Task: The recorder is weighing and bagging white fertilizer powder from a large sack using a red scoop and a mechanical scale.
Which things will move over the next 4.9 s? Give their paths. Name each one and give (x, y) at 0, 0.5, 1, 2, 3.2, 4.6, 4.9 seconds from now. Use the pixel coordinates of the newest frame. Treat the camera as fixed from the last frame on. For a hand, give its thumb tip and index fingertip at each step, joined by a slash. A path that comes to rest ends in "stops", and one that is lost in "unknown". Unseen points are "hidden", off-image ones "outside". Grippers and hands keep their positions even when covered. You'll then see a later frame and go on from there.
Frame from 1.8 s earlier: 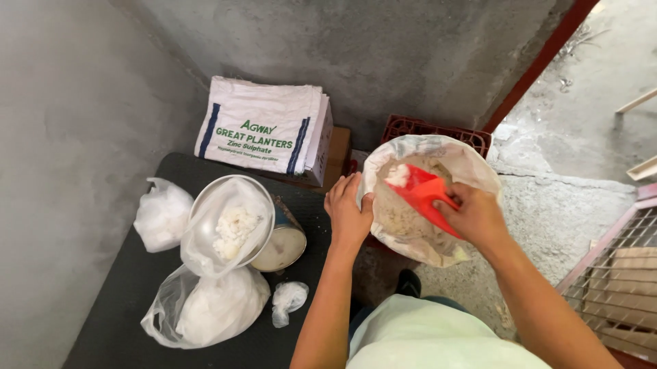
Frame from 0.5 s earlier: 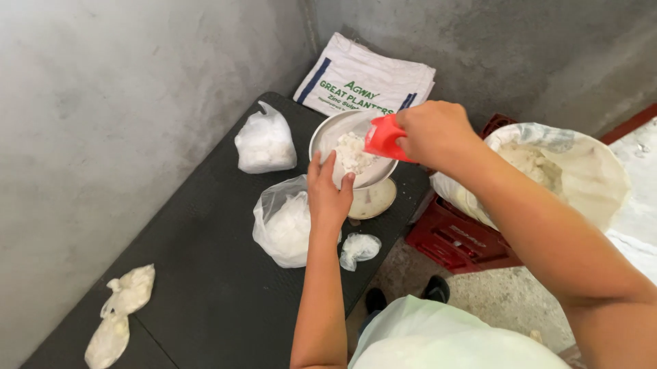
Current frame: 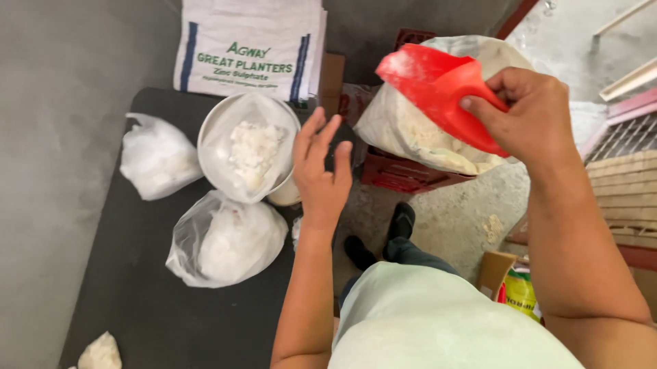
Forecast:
red plastic scoop: (443, 92) (457, 131) (437, 126) (420, 103) (344, 123) (227, 137) (344, 95)
left hand: (339, 139)/(331, 116) (403, 134)/(390, 106) (396, 134)/(384, 107) (390, 136)/(384, 112) (257, 160)/(229, 134) (216, 204)/(176, 189) (291, 150)/(267, 129)
right hand: (469, 101)/(479, 98) (471, 141)/(480, 133) (451, 136)/(460, 129) (429, 115)/(437, 108) (372, 131)/(381, 117) (253, 146)/(255, 129) (369, 105)/(382, 99)

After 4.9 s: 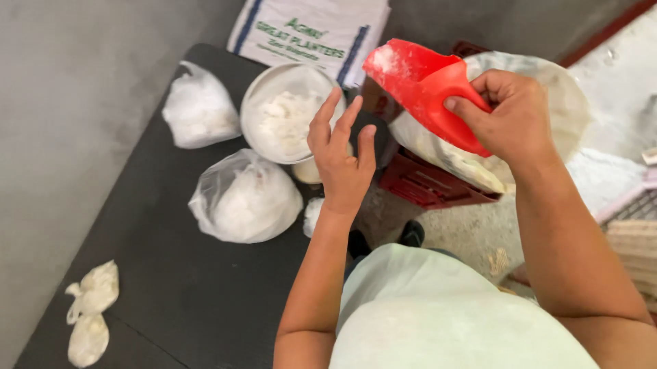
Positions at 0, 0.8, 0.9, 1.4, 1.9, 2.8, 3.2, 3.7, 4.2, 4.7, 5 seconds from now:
red plastic scoop: (429, 90) (508, 149) (502, 152) (486, 132) (486, 126) (491, 121) (390, 134) (298, 130) (347, 97) (529, 102) (528, 137)
left hand: (370, 128)/(357, 101) (450, 138)/(446, 106) (447, 139)/(446, 106) (449, 138)/(449, 105) (447, 140)/(449, 107) (425, 132)/(411, 94) (317, 168)/(293, 139) (301, 180)/(271, 153) (302, 163)/(271, 137) (432, 138)/(421, 105) (455, 147)/(446, 116)
right hand: (452, 104)/(465, 102) (524, 159)/(529, 155) (520, 158)/(521, 156) (495, 144)/(505, 141) (495, 138)/(504, 136) (518, 140)/(524, 137) (414, 146)/(424, 141) (319, 125)/(322, 125) (372, 110)/(384, 97) (553, 117)/(563, 114) (545, 146)/(558, 141)

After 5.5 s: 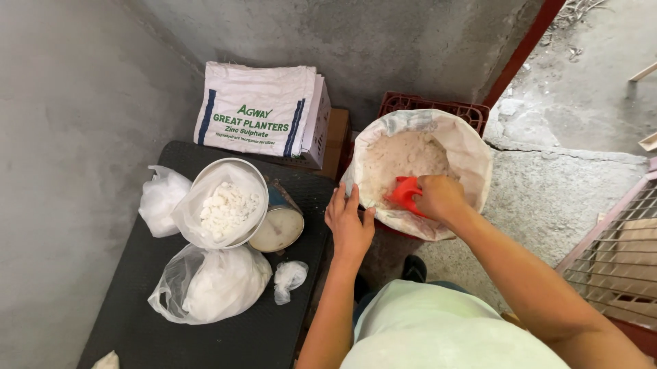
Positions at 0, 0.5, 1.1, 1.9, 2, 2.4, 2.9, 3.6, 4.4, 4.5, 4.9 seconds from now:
red plastic scoop: (406, 194) (400, 175) (412, 177) (220, 215) (202, 218) (188, 214) (236, 190) (409, 179) (379, 181) stops
left hand: (372, 211)/(355, 187) (369, 208)/(357, 187) (365, 200)/(348, 178) (207, 248)/(175, 236) (201, 253)/(170, 241) (209, 250)/(182, 236) (206, 236)/(180, 218) (355, 195)/(340, 167) (357, 199)/(343, 170) stops
right hand: (414, 199)/(422, 192) (409, 183)/(417, 177) (425, 187)/(433, 178) (254, 211)/(261, 197) (231, 214)/(236, 202) (218, 206)/(221, 205) (269, 191)/(280, 182) (426, 195)/(438, 191) (391, 193)/(399, 188) (389, 192)/(396, 186) (384, 187)/(393, 182)

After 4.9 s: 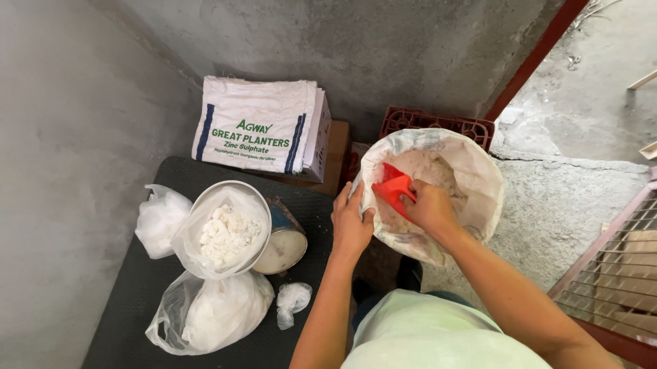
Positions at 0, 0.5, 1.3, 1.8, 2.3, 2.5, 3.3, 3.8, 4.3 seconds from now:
red plastic scoop: (394, 189) (408, 200) (187, 284) (167, 292) (323, 263) (378, 244) (373, 226) stops
small clear plastic bag of white powder: (224, 234) (224, 234) (224, 234) (224, 234) (224, 234) (224, 234) (224, 234) (222, 225) (208, 237)
left hand: (371, 211)/(360, 182) (360, 206)/(343, 177) (224, 296)/(191, 282) (211, 314)/(180, 300) (333, 296)/(318, 267) (365, 270)/(355, 243) (286, 277)/(264, 255) (226, 261)/(199, 241) (152, 270)/(152, 255)
right hand: (401, 198)/(410, 193) (428, 205)/(437, 197) (240, 239)/(242, 234) (238, 240)/(240, 233) (357, 230)/(362, 228) (391, 223)/(393, 216) (288, 252)/(284, 226) (241, 222)/(231, 192) (189, 189)/(167, 178)

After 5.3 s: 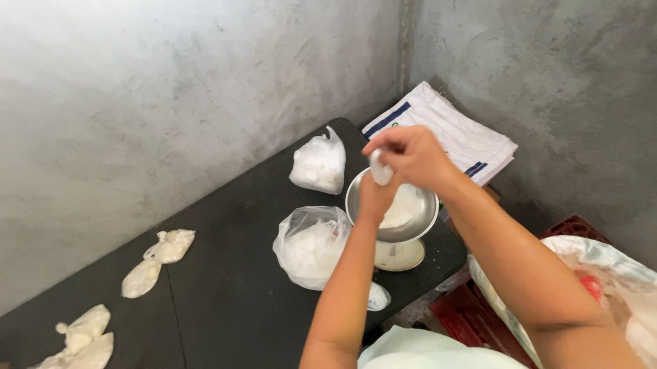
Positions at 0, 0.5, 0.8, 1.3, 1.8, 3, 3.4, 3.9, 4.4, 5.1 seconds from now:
small clear plastic bag of white powder: (398, 202) (394, 193) (436, 173) (405, 191) (396, 196) (396, 194) (395, 194) (398, 196) (393, 194) (388, 203)
left hand: (403, 175)/(394, 164) (395, 174)/(394, 167) (400, 161)/(411, 155) (390, 181)/(394, 165) (391, 182)/(392, 182) (395, 189)/(391, 183) (390, 190)/(387, 184) (393, 196)/(388, 189) (381, 205)/(376, 178) (373, 204)/(368, 200)
right hand: (384, 158)/(371, 153) (438, 223)/(434, 220) (405, 180)/(396, 179) (412, 168)/(407, 163) (392, 192)/(396, 184) (400, 183)/(399, 180) (397, 190)/(399, 185) (395, 190)/(399, 191) (413, 189)/(416, 176) (397, 190)/(397, 183)

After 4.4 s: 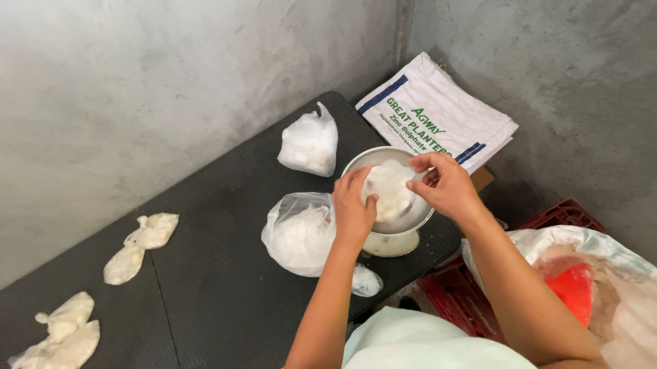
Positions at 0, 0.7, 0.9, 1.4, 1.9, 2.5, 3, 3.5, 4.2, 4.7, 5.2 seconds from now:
small clear plastic bag of white powder: (389, 192) (380, 192) (380, 196) (285, 273) (235, 357) (196, 358) (191, 345) (169, 336) (123, 365) stops
left hand: (374, 197)/(370, 169) (366, 198)/(361, 194) (355, 215)/(349, 212) (231, 368)/outside outside outside outside outside outside outside outside/(355, 368)
right hand: (409, 182)/(412, 167) (392, 182)/(391, 174) (382, 192)/(381, 184) (267, 311)/(263, 299) outside outside outside outside outside outside outside/(361, 366)

